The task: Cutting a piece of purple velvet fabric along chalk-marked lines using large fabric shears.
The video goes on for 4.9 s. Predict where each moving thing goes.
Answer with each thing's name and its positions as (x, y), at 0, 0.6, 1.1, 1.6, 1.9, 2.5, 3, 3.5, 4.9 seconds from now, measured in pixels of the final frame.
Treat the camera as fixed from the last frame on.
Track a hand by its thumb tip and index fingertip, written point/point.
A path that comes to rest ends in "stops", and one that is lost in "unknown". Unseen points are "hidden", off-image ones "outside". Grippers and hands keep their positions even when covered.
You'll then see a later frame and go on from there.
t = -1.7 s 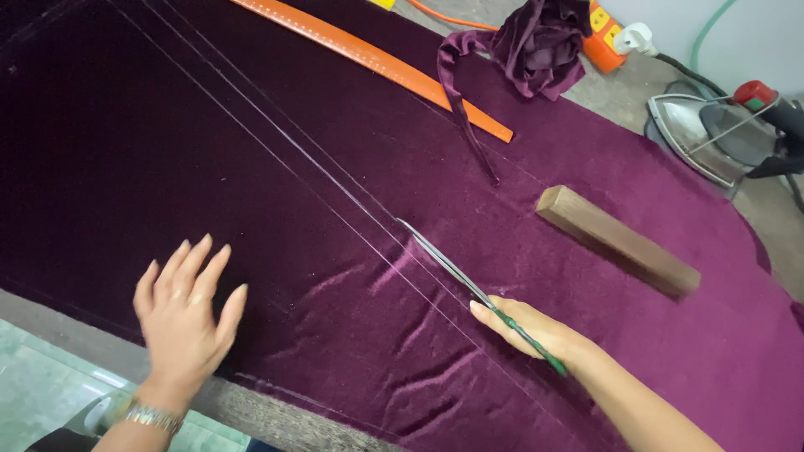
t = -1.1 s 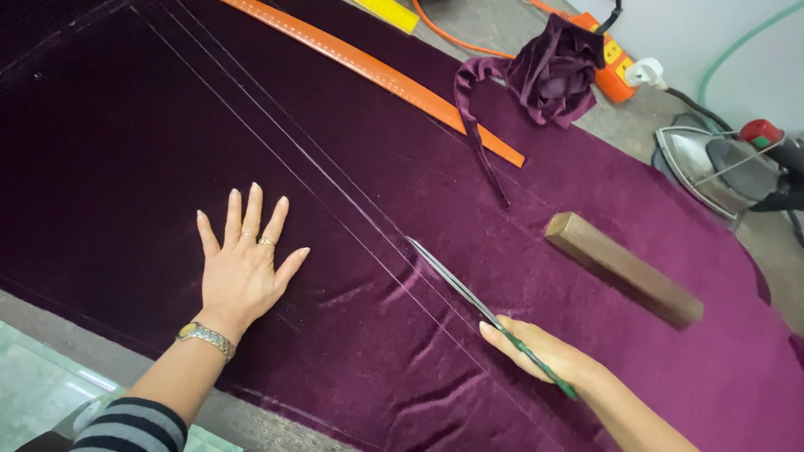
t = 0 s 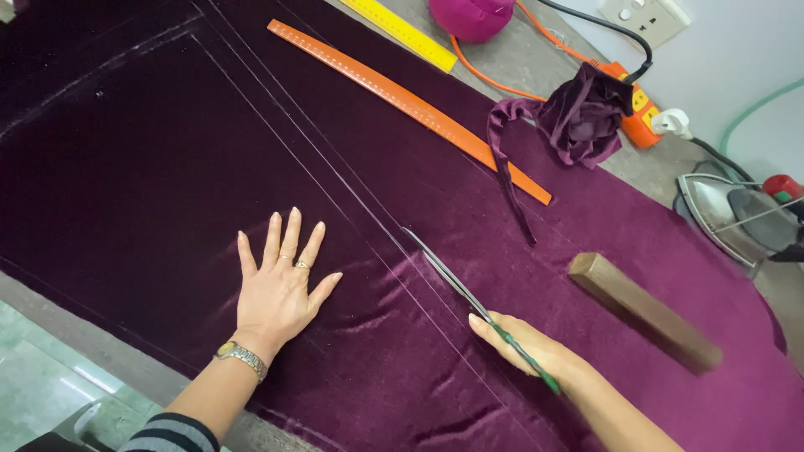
large green-handled fabric shears: (482, 311) (465, 296) (462, 288) (443, 268) (445, 267) (427, 241) (425, 239) (412, 224) (371, 180)
left hand: (338, 276)/(321, 225) (337, 275)/(320, 223) (336, 274)/(319, 222) (335, 273)/(317, 221) (334, 269)/(315, 217) (335, 264)/(315, 210) (313, 211)/(292, 159) (268, 132)/(241, 86) (264, 131)/(234, 81)
right hand: (468, 319)/(497, 336) (451, 302)/(485, 321) (447, 295)/(481, 322) (427, 275)/(462, 293) (430, 275)/(463, 291) (415, 247)/(437, 265) (412, 245)/(437, 261) (399, 230)/(425, 246) (357, 187)/(384, 205)

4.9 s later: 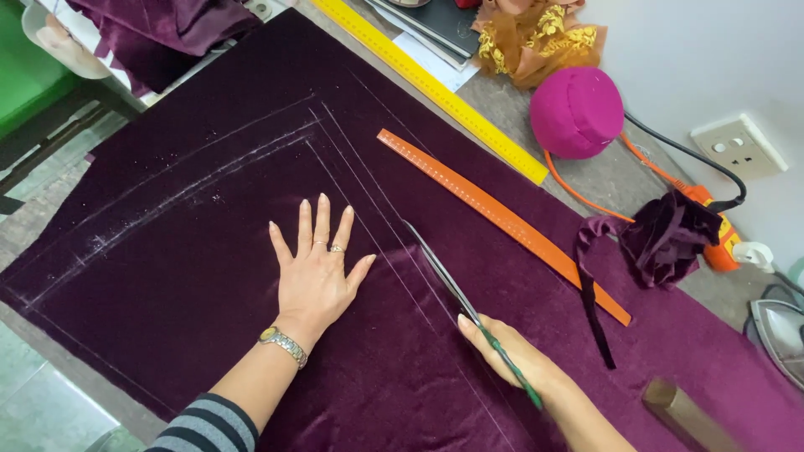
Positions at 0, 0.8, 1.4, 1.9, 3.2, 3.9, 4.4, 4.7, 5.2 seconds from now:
large green-handled fabric shears: (471, 314) (458, 292) (445, 270) (448, 271) (414, 227) (396, 204) (393, 199) (380, 182) (377, 173)
left hand: (373, 258)/(350, 207) (373, 254)/(349, 205) (340, 185)/(314, 138) (342, 186)/(314, 140) (339, 186)/(311, 138) (337, 184)/(308, 135) (336, 183)/(307, 135) (335, 183)/(306, 134) (336, 184)/(310, 140)
right hand: (458, 321)/(483, 341) (443, 295)/(471, 316) (429, 274)/(455, 295) (432, 275)/(457, 297) (396, 229)/(424, 255) (377, 203)/(403, 232) (374, 198)/(401, 228) (360, 180)/(388, 210) (358, 171)/(380, 207)

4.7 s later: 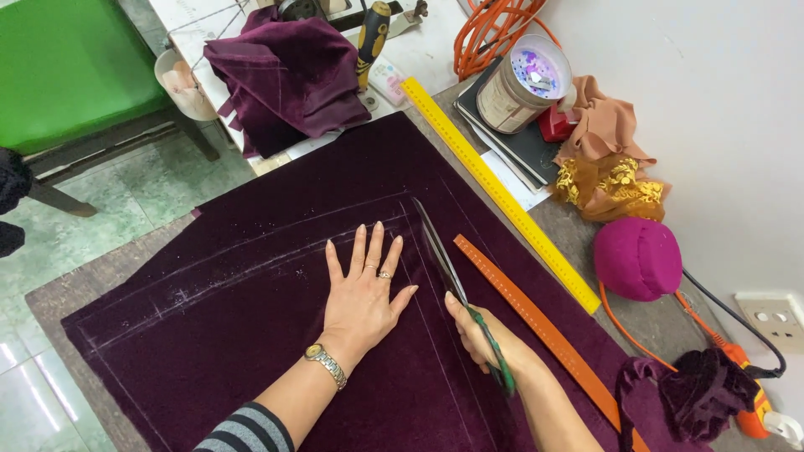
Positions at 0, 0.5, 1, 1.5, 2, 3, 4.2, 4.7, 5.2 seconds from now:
large green-handled fabric shears: (462, 299) (457, 286) (461, 293) (522, 439) outside outside (248, 367) (273, 383) (121, 435)
left hand: (416, 287)/(400, 237) (416, 287)/(400, 240) (416, 290)/(401, 243) (421, 297)/(401, 246) outside unknown
right hand: (443, 293)/(464, 327) (441, 282)/(452, 319) (442, 288)/(452, 328) (504, 444)/outside outside outside (226, 376)/(239, 402) (245, 390)/(252, 419) (108, 416)/outside

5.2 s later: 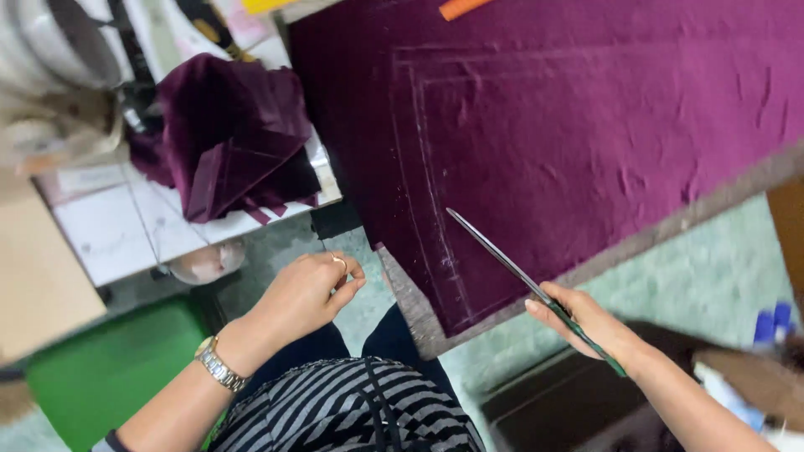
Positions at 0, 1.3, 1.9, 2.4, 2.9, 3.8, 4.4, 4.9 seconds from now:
large green-handled fabric shears: (540, 294) outside (497, 428) (489, 417) (487, 412) (489, 412) (486, 398) (476, 373)
left hand: (359, 281)/(351, 287) (441, 320)/(434, 332) (442, 328)/(436, 338) (448, 331)/(442, 332) (448, 330)/(445, 332) (446, 329)/(444, 333) stops
right hand: (526, 301)/(543, 319) outside (500, 437)/(490, 436) (492, 427)/(473, 417) (490, 427)/(473, 418) (491, 418)/(478, 429) (482, 398)/(483, 427) (472, 381)/(463, 376)

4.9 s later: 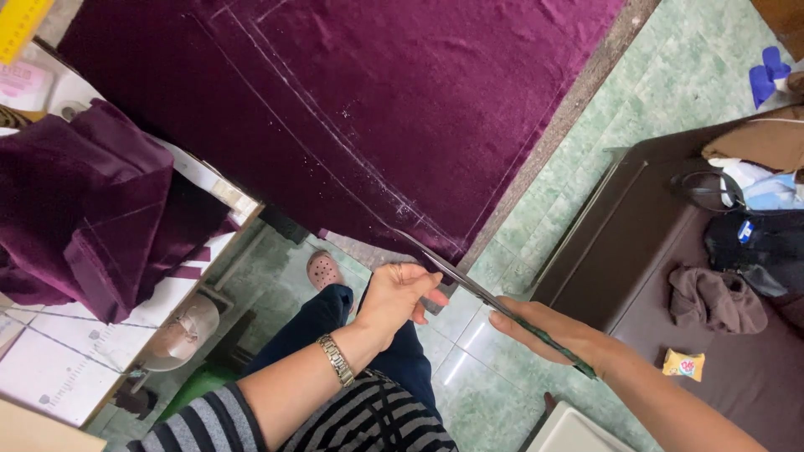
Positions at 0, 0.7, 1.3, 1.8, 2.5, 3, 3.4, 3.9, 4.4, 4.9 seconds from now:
large green-handled fabric shears: (489, 299) (480, 291) (476, 290) (465, 280) (459, 278) (447, 266) (443, 269) (427, 256) (419, 258) (403, 244)
left hand: (440, 278)/(440, 284) (441, 274)/(439, 291) (440, 275)/(437, 294) (439, 282)/(443, 286) (438, 282)/(439, 295) (276, 194)/(255, 164) (273, 197)/(248, 164) (272, 197)/(255, 167) stops
right hand: (486, 312)/(480, 307) (476, 304)/(460, 298) (468, 302)/(488, 320) (453, 291)/(458, 275) (451, 289)/(473, 310) (434, 274)/(444, 260) (430, 274)/(448, 299) (408, 263)/(432, 250) (398, 262)/(431, 276) (378, 251)/(403, 245)

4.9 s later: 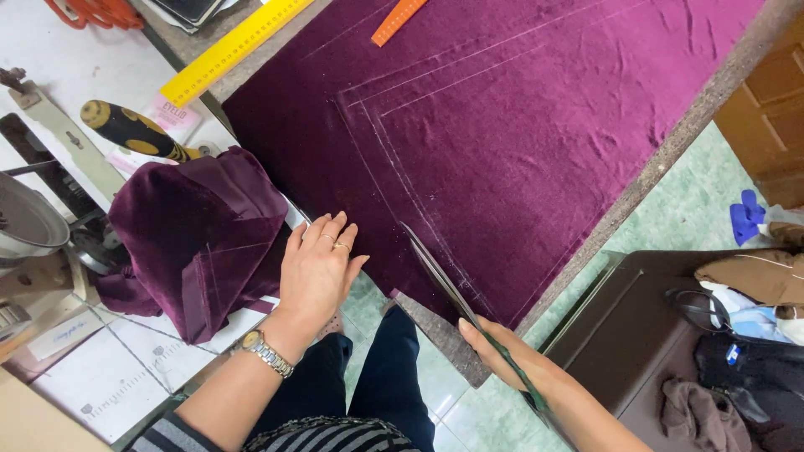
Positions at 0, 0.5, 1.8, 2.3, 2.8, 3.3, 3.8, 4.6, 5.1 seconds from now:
large green-handled fabric shears: (471, 319) (469, 320) (434, 283) (431, 276) (432, 275) (412, 254) (418, 254) (395, 227) (393, 213)
left hand: (365, 253)/(354, 227) (363, 255)/(353, 228) (361, 261)/(347, 243) (359, 260)/(347, 242) (361, 259)/(349, 241) (359, 258)/(348, 240) (351, 238)/(343, 223) (319, 201)/(307, 167) (322, 199)/(310, 165)
right hand: (459, 323)/(462, 318) (454, 322)/(483, 350) (414, 286)/(438, 315) (411, 276)/(440, 307) (412, 276)/(443, 310) (392, 254)/(422, 284) (399, 253)/(425, 285) (374, 226)/(399, 257) (372, 211)/(398, 246)

